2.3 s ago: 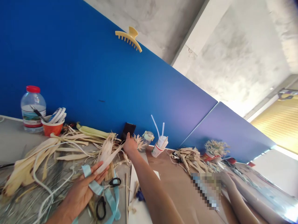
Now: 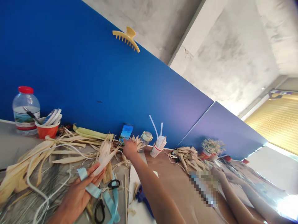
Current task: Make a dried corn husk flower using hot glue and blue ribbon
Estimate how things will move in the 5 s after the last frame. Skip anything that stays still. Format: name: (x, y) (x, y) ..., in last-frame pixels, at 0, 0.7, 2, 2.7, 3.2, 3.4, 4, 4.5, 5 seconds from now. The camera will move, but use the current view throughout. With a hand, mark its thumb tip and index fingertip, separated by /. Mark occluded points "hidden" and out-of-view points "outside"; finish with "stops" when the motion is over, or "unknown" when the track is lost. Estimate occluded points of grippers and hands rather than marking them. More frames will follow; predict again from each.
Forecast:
black-handled scissors: (104, 196) (104, 196) (103, 200) (101, 202) (101, 201) (101, 201) (102, 200) (126, 180) (126, 184)
light blue ribbon: (92, 189) (93, 190) outside outside outside outside outside outside outside
left hand: (98, 173)/(99, 161) (98, 174)/(98, 161) (103, 179)/(105, 162) (98, 178)/(100, 160) (98, 179)/(101, 160) (99, 180)/(101, 160) (98, 178)/(100, 159) (94, 177)/(97, 157) (96, 179)/(100, 159)
right hand: (126, 146)/(124, 140) (127, 147)/(125, 142) (117, 186)/(113, 183) (108, 198)/(111, 185) (100, 214)/(109, 189) (101, 213)/(109, 187) (102, 208)/(110, 185) (127, 185)/(131, 172) (126, 185)/(123, 179)

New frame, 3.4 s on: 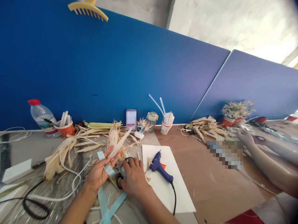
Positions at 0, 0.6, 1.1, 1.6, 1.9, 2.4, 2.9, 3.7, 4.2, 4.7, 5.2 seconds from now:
black-handled scissors: (120, 174) (120, 173) (136, 157) (134, 159) (133, 163) (134, 161) (134, 161) (138, 153) (133, 156) (134, 156) (126, 170)
pale corn husk strip: (119, 144) (118, 144) (115, 141) (117, 143) (119, 145) (123, 149) (122, 150) (123, 158) (126, 163) (122, 159) (121, 162)
left hand: (112, 159)/(111, 145) (110, 159)/(110, 144) (108, 158)/(107, 144) (110, 159)/(110, 144) (112, 161)/(113, 146) (114, 163)/(116, 149) (114, 163)/(116, 149) (119, 163)/(123, 153) (122, 164)/(126, 158) (118, 159)/(117, 158) (120, 158)/(119, 157)
right hand: (120, 182)/(123, 164) (120, 178)/(124, 162) (136, 160)/(140, 150) (132, 160)/(129, 156) (132, 163)/(127, 159) (132, 162)/(129, 158) (133, 163)/(131, 160) (134, 155)/(134, 148) (129, 159)/(133, 152) (131, 156)/(133, 152) (128, 172)/(126, 169)

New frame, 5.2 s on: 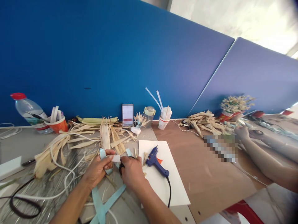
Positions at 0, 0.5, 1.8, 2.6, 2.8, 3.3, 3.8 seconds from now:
black-handled scissors: (122, 166) (121, 168) (120, 166) (123, 159) (115, 162) (115, 163) (121, 163)
pale corn husk strip: (116, 159) (119, 160) (111, 155) (110, 153) (111, 154) (109, 156) (109, 157)
left hand: (114, 155)/(114, 153) (117, 156)/(116, 154) (114, 152)/(110, 158) (111, 154)/(112, 157) (112, 154)/(113, 157) (109, 152)/(110, 156) (109, 151)/(107, 157)
right hand: (123, 167)/(121, 165) (124, 157)/(121, 156) (124, 163)/(124, 161) (132, 155)/(128, 151) (127, 160)/(122, 156) (117, 170)/(114, 156) (119, 167)/(118, 159)

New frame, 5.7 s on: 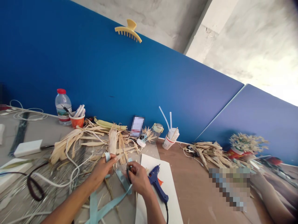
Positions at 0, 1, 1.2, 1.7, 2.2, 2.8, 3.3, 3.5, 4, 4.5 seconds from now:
right hand: (127, 173)/(125, 168) (127, 177)/(125, 171) (127, 176)/(126, 170) (128, 177)/(126, 172) (128, 178)/(126, 173) (128, 178)/(126, 173) (128, 178)/(126, 173) (128, 179)/(126, 175) (129, 179)/(126, 174) (126, 179)/(125, 174)

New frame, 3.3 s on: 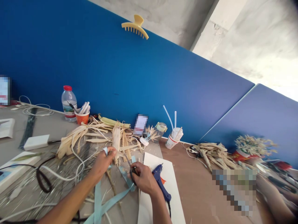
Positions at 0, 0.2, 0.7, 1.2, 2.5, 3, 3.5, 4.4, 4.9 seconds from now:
black-handled scissors: (131, 168) (130, 168) (131, 169) (131, 169) (129, 170) (129, 170) (130, 170) (138, 165) (136, 161)
pale corn husk strip: (118, 154) (117, 154) (116, 154) (117, 154) (117, 154) (117, 155) (117, 154) (123, 149) (126, 150)
right hand: (132, 175)/(129, 170) (131, 176)/(129, 172) (132, 176)/(129, 171) (129, 176)/(128, 171) (129, 177)/(128, 173) (129, 176)/(128, 172) (131, 176)/(128, 172) (134, 162)/(134, 160) (132, 162)/(134, 155)

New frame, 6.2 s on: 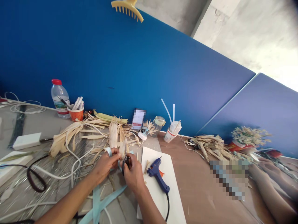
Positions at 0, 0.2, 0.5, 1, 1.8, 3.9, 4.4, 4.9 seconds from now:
black-handled scissors: (126, 159) (126, 159) (126, 159) (125, 160) (127, 159) hidden (123, 166) hidden
pale corn husk strip: (122, 151) (122, 151) (122, 150) (122, 151) (123, 150) (118, 146) (122, 148) (123, 149)

